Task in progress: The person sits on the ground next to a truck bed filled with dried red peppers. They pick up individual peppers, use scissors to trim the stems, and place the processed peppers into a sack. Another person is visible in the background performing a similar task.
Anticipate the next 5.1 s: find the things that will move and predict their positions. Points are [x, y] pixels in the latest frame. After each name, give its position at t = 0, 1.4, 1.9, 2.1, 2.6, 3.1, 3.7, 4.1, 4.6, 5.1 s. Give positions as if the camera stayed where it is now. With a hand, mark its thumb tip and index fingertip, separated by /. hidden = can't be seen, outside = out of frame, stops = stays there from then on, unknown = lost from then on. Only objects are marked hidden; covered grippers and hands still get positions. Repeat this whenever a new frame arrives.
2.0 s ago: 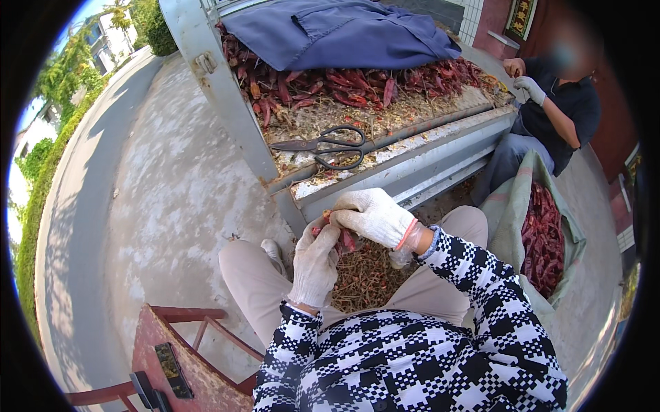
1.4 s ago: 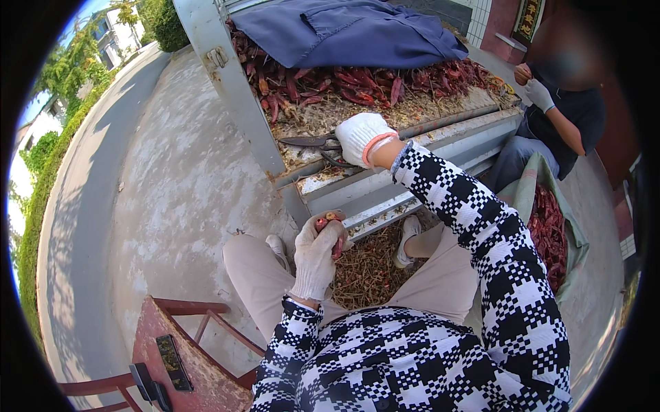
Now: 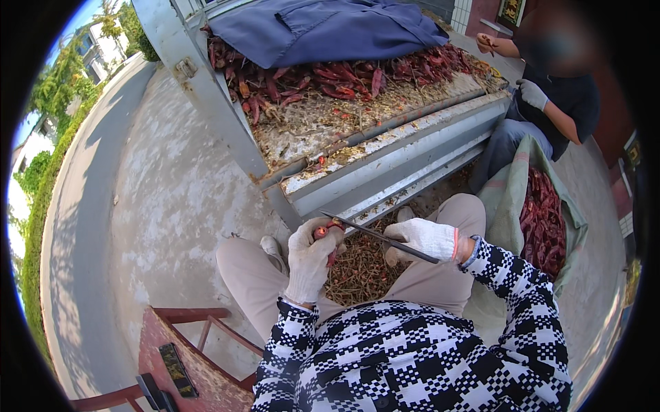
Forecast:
black metal scissors: [379, 237] [345, 161] [306, 142] stops
handful of dried red peppers: [326, 231] [318, 238] [308, 240] [303, 241] [315, 255] [325, 242] [332, 242] [332, 244] [312, 244] [292, 252]
pale yellowish dried pepper: hidden hidden hidden [269, 105] [341, 186] [350, 226] [345, 235] [342, 233] [321, 236] [299, 242]
left hand: [336, 232]/[336, 222] [332, 233]/[338, 230] [329, 242]/[329, 234] [322, 241]/[324, 234] [333, 243]/[328, 234] [341, 241]/[333, 233] [358, 244]/[343, 215] [356, 246]/[351, 228] [341, 249]/[335, 233] [321, 250]/[316, 241]
right hand: [387, 258]/[395, 250] [361, 169]/[381, 158] [284, 110]/[294, 109] [287, 108]/[294, 107] [380, 180]/[379, 172] [366, 205]/[360, 213] [347, 236]/[338, 221] [367, 197]/[356, 204] [343, 113]/[343, 111] [306, 96]/[307, 91]

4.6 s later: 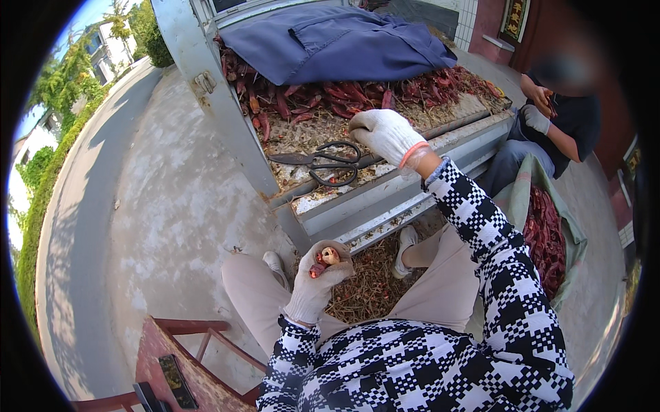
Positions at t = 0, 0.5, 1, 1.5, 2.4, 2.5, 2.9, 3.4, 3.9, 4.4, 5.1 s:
handful of dried red peppers: [321, 264] [301, 271] [313, 256] [324, 259] [330, 264] [333, 265] [326, 261] [325, 254] [335, 258] [335, 263] hidden
pale yellowish dried pepper: [330, 255] [308, 261] [317, 247] [331, 251] [334, 258] [336, 260] [330, 254] [325, 247] hidden hidden hidden
dried red pepper: hidden hidden [348, 245] [347, 253] [348, 274] [353, 274] [346, 269] [342, 264] hidden hidden hidden
left hand: [349, 269]/[344, 253] [330, 270]/[325, 260] [331, 255]/[332, 245] [346, 260]/[342, 242] [353, 263]/[348, 249] [353, 262]/[348, 248] [348, 257]/[347, 247] [339, 250]/[338, 241] [347, 254]/[351, 239] [358, 259]/[360, 243] [382, 254]/[401, 241]
right hand: [354, 136]/[354, 133] [316, 115]/[318, 110] [357, 235]/[350, 227] [358, 253]/[347, 242] [351, 244]/[350, 253] [352, 237]/[351, 249] [379, 241]/[375, 235] [372, 245]/[369, 218] [350, 275]/[349, 238] [352, 268]/[348, 252] [556, 224]/[562, 213]

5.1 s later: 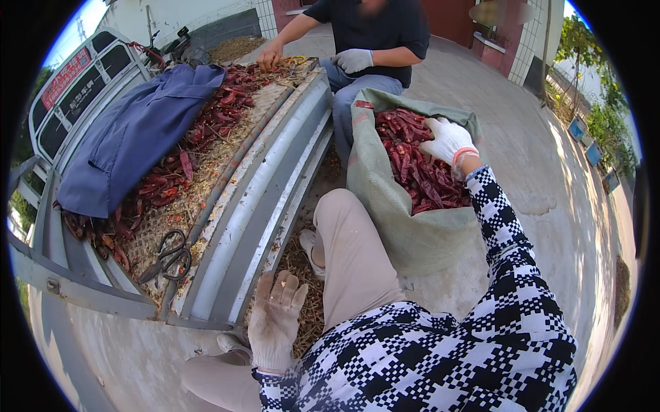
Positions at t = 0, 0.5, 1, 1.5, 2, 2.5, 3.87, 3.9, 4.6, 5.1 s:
handful of dried red peppers: hidden hidden [179, 188] [208, 289] [210, 315] [217, 312] [223, 303] [221, 295] [241, 322] [239, 316]
left hand: [257, 301]/[272, 275] [247, 308]/[256, 285] [248, 316]/[253, 297] [211, 313]/[210, 287] [218, 308]/[223, 294] [223, 310]/[235, 304] [245, 305]/[257, 308] [245, 304]/[257, 307] [239, 306]/[242, 288] [249, 311]/[256, 308]
right hand: [422, 135]/[423, 120] [202, 181]/[204, 174] [181, 192]/[185, 184] [222, 283]/[220, 271] [229, 305]/[224, 293] [225, 302]/[221, 297] [214, 293]/[205, 288] [212, 286]/[203, 282] [231, 307]/[230, 303] [238, 309]/[238, 309]

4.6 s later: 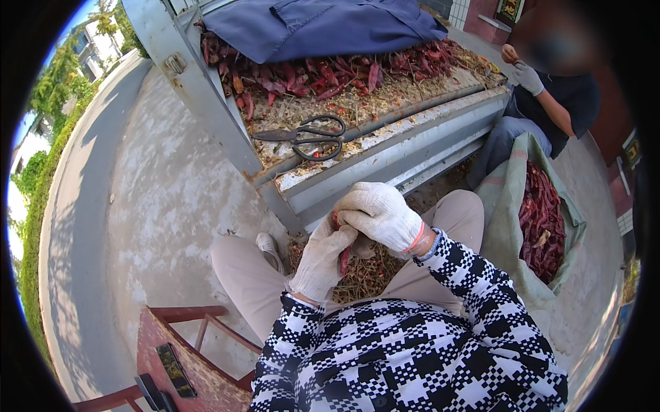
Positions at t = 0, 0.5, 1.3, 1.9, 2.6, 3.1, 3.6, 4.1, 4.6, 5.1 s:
handful of dried red peppers: [340, 239] [340, 232] [329, 239] [331, 241] [332, 243] [328, 236] [332, 242] [331, 238] [326, 239] [326, 230]
small dried red pepper: hidden hidden hidden hidden hidden hidden [364, 82] [346, 184] [333, 219] [343, 208]
left hand: [352, 224]/[360, 210] [355, 235]/[359, 236] [339, 231]/[346, 229] [339, 232]/[346, 232] [338, 233]/[347, 230] [320, 219]/[336, 210] [332, 224]/[342, 223] [325, 216]/[344, 219] [330, 220]/[337, 222] [336, 216]/[342, 225]
right hand: [346, 220]/[344, 216] [349, 226]/[345, 225] [380, 89]/[370, 83] [376, 91]/[366, 88] [365, 74]/[360, 75] [338, 223]/[337, 216] [370, 84]/[365, 81] [361, 173]/[356, 170] [343, 216]/[335, 213] [352, 197]/[341, 204]

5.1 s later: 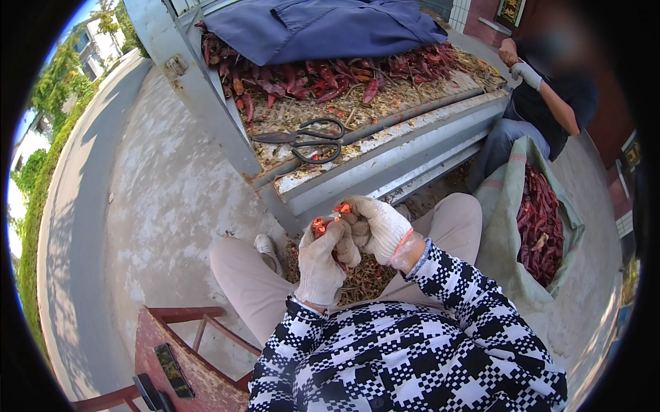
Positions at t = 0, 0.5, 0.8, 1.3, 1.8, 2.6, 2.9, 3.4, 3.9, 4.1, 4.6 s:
handful of dried red peppers: [325, 232] [333, 234] [335, 227] [387, 228] [551, 234] hidden hidden hidden hidden hidden hidden
dried red pepper: hidden hidden hidden hidden hidden hidden [359, 94] [346, 202] [346, 220] [346, 227] [346, 220]
left hand: [335, 218]/[340, 227] [337, 221]/[343, 220] [350, 230]/[352, 212] [368, 214]/[389, 208] [529, 194]/[527, 225] [385, 235]/[385, 225] [350, 231]/[361, 230] [329, 214]/[347, 205] [339, 222]/[350, 218] [338, 229]/[352, 214] [353, 224]/[356, 217]
right hand: [350, 199]/[340, 206] [367, 216]/[361, 195] [344, 246]/[331, 209] [387, 231]/[381, 216] [551, 235]/[558, 221] [371, 97]/[360, 90] [367, 110]/[357, 104] [357, 241]/[346, 231] [356, 205]/[346, 198] [355, 207]/[343, 206] [349, 214]/[348, 214]

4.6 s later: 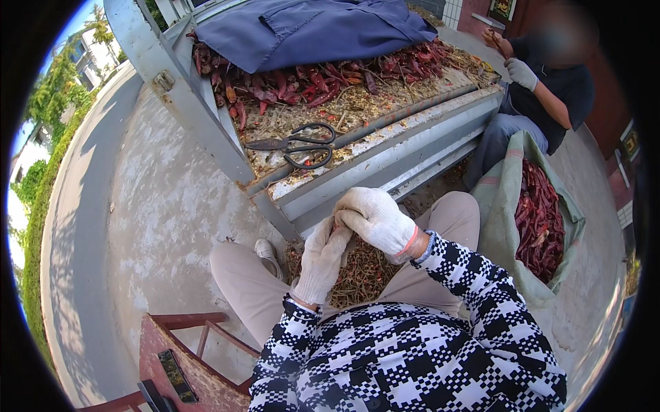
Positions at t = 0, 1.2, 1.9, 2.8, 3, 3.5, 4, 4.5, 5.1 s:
dried red pepper: [339, 224] [335, 228] [323, 237] [312, 219] [308, 225] [300, 238] [304, 234] [298, 233] [295, 237]
dried red pepper: hidden hidden [344, 100] [321, 212] [326, 232] [310, 234] [322, 235] [313, 234] [309, 242]
curved dried red pepper: hidden hidden hidden hidden hidden [316, 82] [336, 182] [319, 230] [313, 235]
large dried red pepper: hidden hidden hidden [316, 82] [316, 82] [316, 82] [316, 82] [318, 82] [333, 153]
left hand: [346, 228]/[350, 220] [346, 233]/[347, 228] [326, 226]/[339, 222] [331, 221]/[330, 202] [334, 228]/[332, 212] [329, 240]/[326, 230] [314, 218]/[319, 200] [321, 229]/[318, 208] [302, 222]/[303, 219]
right hand: [342, 218]/[341, 218] [348, 120]/[343, 119] [355, 107]/[351, 92] [354, 242]/[342, 238] [339, 144]/[334, 134] [321, 88]/[317, 83] [338, 163]/[331, 162] [322, 95]/[334, 89] [359, 173]/[357, 170]

